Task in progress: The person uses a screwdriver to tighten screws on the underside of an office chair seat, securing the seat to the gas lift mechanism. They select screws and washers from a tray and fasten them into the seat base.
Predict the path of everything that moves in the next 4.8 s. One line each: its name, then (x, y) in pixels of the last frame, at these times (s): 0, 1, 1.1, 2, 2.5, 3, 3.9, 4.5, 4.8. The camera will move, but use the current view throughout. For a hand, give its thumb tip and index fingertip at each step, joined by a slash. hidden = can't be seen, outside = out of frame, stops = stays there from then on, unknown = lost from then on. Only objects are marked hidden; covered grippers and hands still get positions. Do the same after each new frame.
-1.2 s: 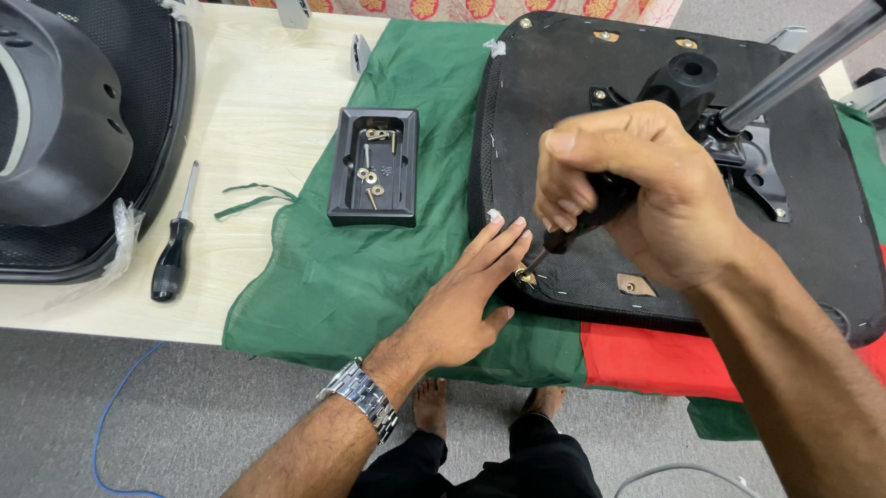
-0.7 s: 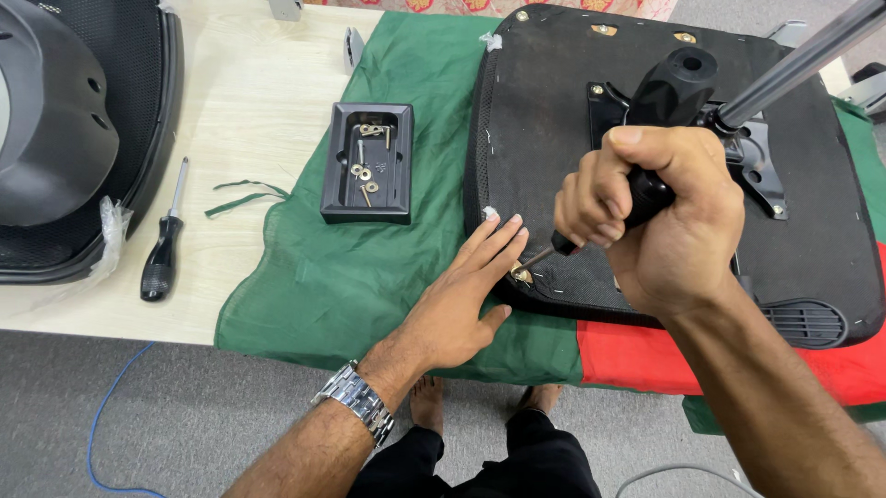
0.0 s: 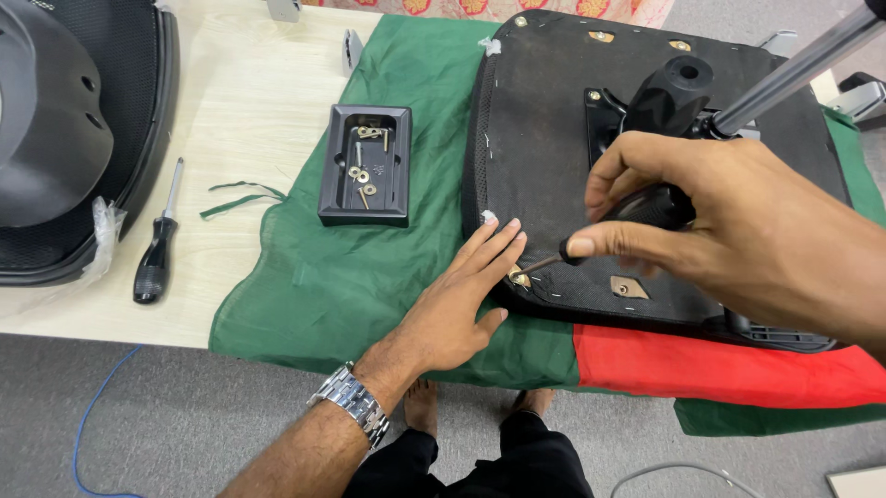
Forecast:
black-handled screwdriver: (616, 228) (607, 230) (604, 222) (550, 267) (571, 225) (574, 230) (574, 233) (585, 213) (597, 209)
right hand: (566, 235)/(594, 212) (605, 248)/(621, 224) (610, 243)/(618, 221) (567, 281)/(622, 266) (561, 230)/(603, 222) (565, 269)/(556, 228) (575, 277)/(556, 229) (582, 230)/(620, 206) (628, 239)/(618, 185)

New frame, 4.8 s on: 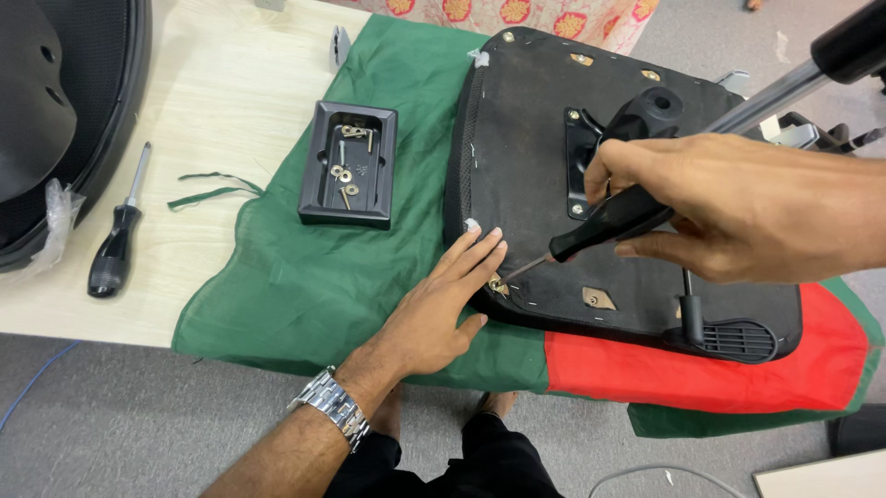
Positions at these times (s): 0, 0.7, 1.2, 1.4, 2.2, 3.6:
black-handled screwdriver: (595, 230) (584, 258) (558, 225) (565, 225) (578, 248) (606, 223)
left hand: (481, 322)/(506, 244) (483, 320)/(504, 244) (482, 320)/(504, 247) (481, 322)/(505, 248) (481, 320)/(506, 246) (349, 183)/(346, 167)
right hand: (624, 260)/(615, 209) (597, 305)/(592, 242) (559, 247)/(612, 231) (569, 253)/(585, 211) (552, 259)/(568, 237) (628, 216)/(625, 259)

